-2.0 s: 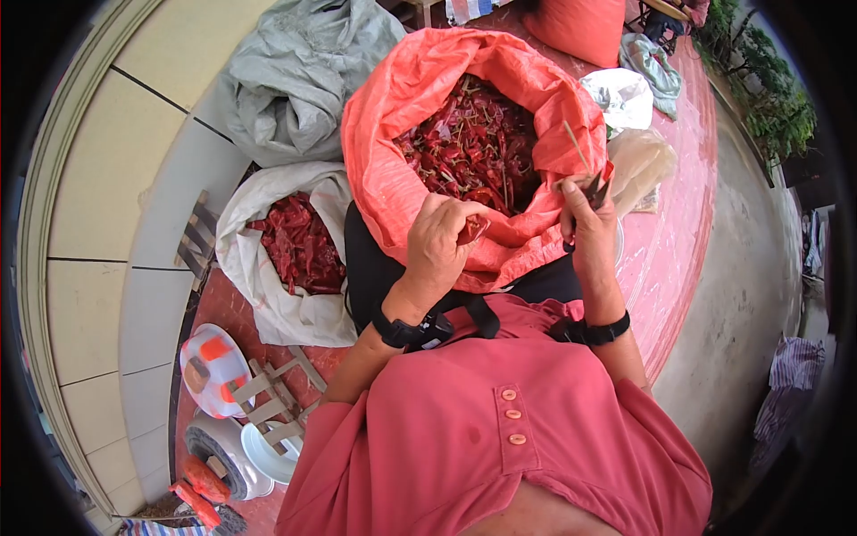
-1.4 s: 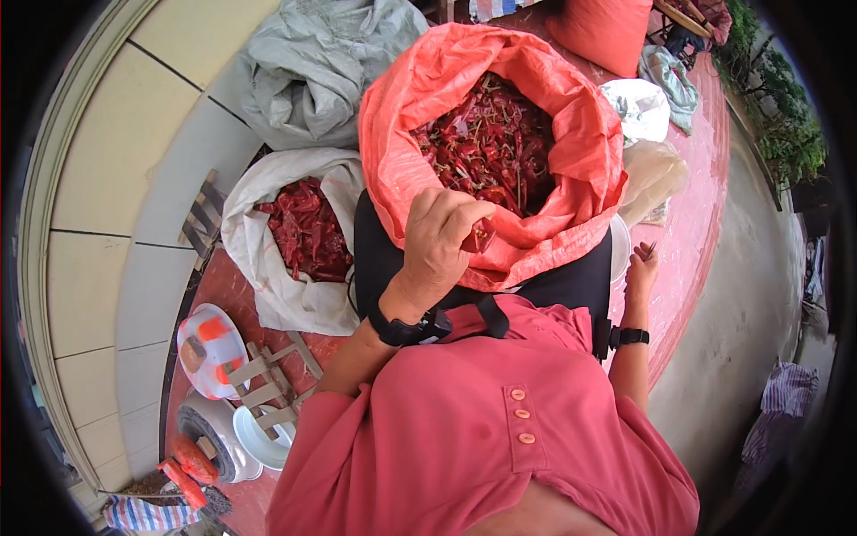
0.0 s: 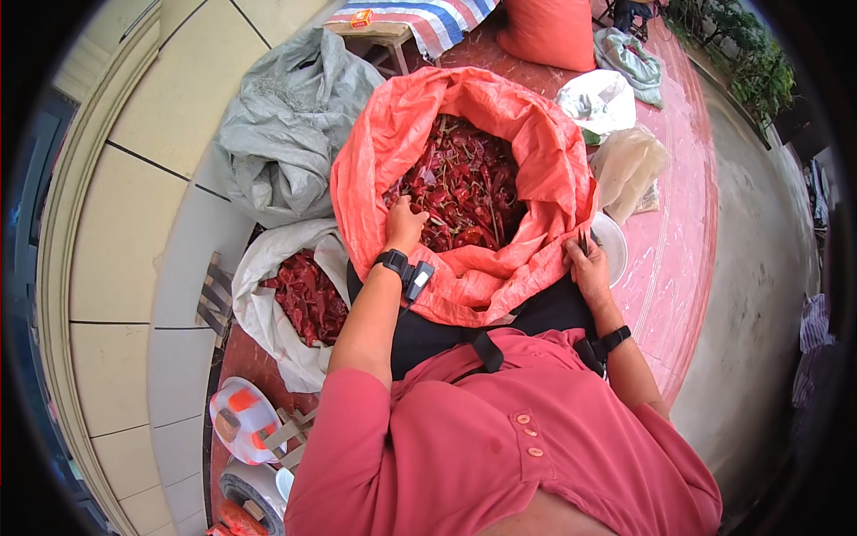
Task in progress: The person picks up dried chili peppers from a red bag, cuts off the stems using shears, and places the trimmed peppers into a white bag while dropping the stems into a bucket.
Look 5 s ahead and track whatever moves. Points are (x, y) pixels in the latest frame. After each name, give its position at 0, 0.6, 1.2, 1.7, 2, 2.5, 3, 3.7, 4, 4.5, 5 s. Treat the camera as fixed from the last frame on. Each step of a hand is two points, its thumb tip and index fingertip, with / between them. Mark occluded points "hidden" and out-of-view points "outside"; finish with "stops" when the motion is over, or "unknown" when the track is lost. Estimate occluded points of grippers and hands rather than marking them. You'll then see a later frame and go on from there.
small dark metal shears: (584, 243) (575, 240) (516, 240) (515, 253) (524, 245) (522, 246) (643, 224) (579, 241) (581, 243) (576, 239) (527, 247)
dried red chili pepper: hidden (432, 223) (481, 248) (479, 259) (489, 273) (487, 275) (348, 275) hidden hidden hidden hidden
dried red chili pepper: hidden hidden hidden hidden hidden hidden hidden hidden hidden (459, 241) (477, 249)
left hand: (423, 211)/(410, 197) (440, 226)/(431, 195) (493, 261)/(491, 211) (500, 270)/(482, 268) (504, 286)/(492, 288) (500, 281)/(501, 289) (367, 266)/(353, 267) (465, 238)/(467, 224) (471, 252)/(471, 233) (459, 244)/(452, 225) (482, 263)/(468, 229)
right hand: (570, 240)/(566, 247) (549, 242)/(548, 241) (491, 254)/(493, 253) (489, 255)/(494, 251) (499, 251)/(499, 262) (504, 248)/(500, 262) (624, 219)/(625, 216) (566, 241)/(562, 248) (569, 242)/(565, 250) (551, 242)/(551, 243) (500, 262)/(501, 254)

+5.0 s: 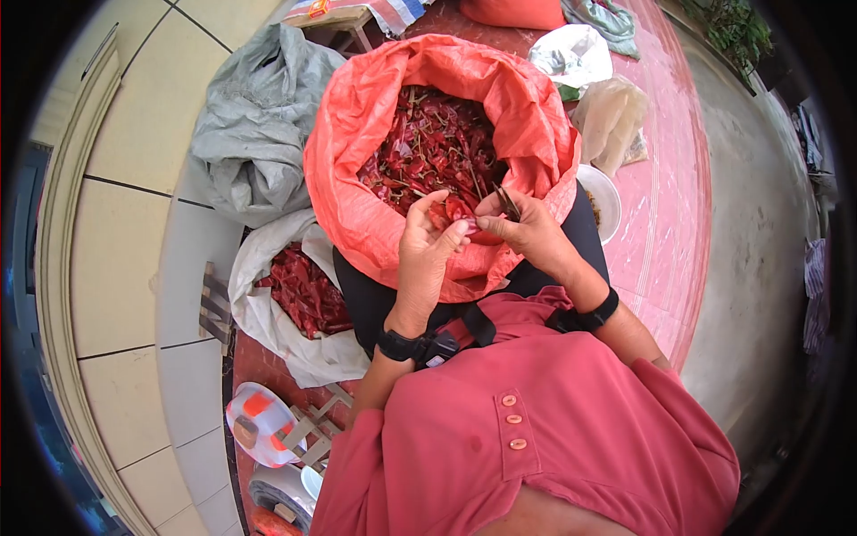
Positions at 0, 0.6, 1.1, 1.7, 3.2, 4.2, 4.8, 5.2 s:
small dark metal shears: (508, 204) (499, 221) (494, 236) (497, 211) (487, 212) (490, 224) (609, 189) (509, 200)
dried red chili pepper: (455, 213) (287, 268) hidden hidden hidden hidden hidden hidden
dried red chili pepper: hidden hidden hidden hidden (462, 222) (464, 233) (285, 282) hidden
left hand: (462, 226)/(444, 194) (304, 268)/(272, 256) (454, 236)/(454, 222) (457, 252)/(453, 237) (474, 224)/(466, 212) (473, 233)/(464, 234) (295, 282)/(277, 271) (361, 242)/(348, 221)
right hand: (481, 223)/(481, 215) (499, 228)/(498, 219) (498, 247)/(502, 238) (494, 221)/(500, 213) (463, 221)/(466, 217) (462, 231)/(467, 229) (605, 192)/(603, 182) (508, 208)/(504, 190)

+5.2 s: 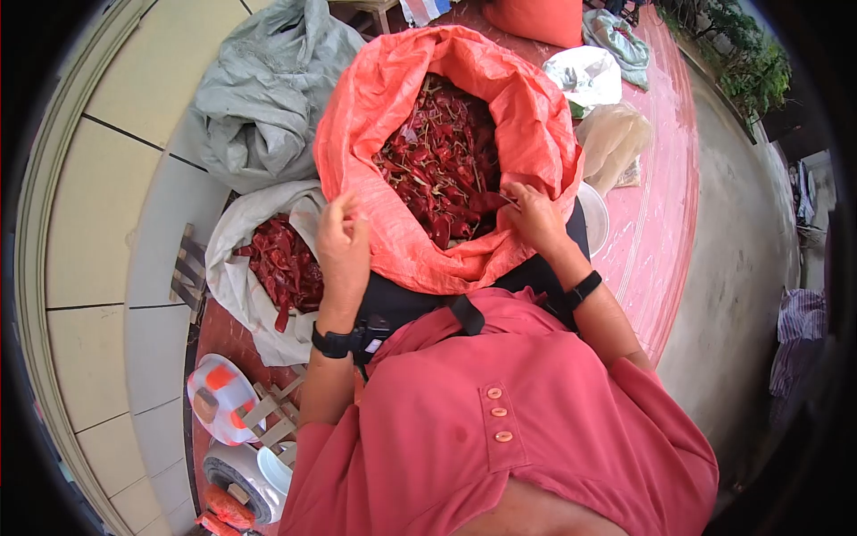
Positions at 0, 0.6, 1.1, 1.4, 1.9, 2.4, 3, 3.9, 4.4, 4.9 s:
small dark metal shears: (510, 200) (516, 226) (476, 220) (503, 197) (504, 196) (495, 219) (502, 207) (620, 203) (585, 217) hidden
dried red chili pepper: hidden (444, 186) (458, 214) (471, 219) (474, 218) (468, 216) (484, 233) (267, 317) hidden hidden
left hand: (362, 216)/(353, 193) (463, 180)/(467, 177) (476, 218)/(479, 210) (483, 228)/(476, 219) (476, 225)/(463, 214) (481, 218)/(478, 216) (475, 245)/(470, 241) (273, 312)/(267, 312) (294, 315)/(283, 311) (268, 274)/(244, 256)
right hand: (508, 207)/(506, 190) (496, 223)/(487, 208) (462, 214)/(458, 205) (474, 199)/(473, 206) (481, 192)/(479, 203) (474, 206)/(476, 201) (479, 206)/(483, 217) (609, 200)/(607, 196) (576, 207)/(573, 213) (577, 203)/(575, 211)

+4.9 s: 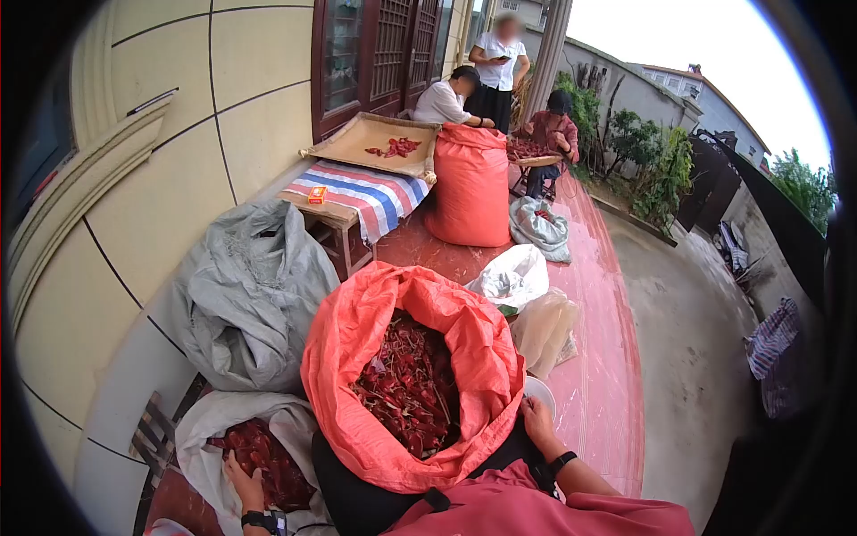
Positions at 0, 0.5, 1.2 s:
left hand: (254, 471)/(231, 451) (362, 459)/(339, 432) (439, 480)/(434, 444)
right hand: (524, 400)/(523, 406) (525, 397)/(527, 404) (501, 427)/(500, 412)

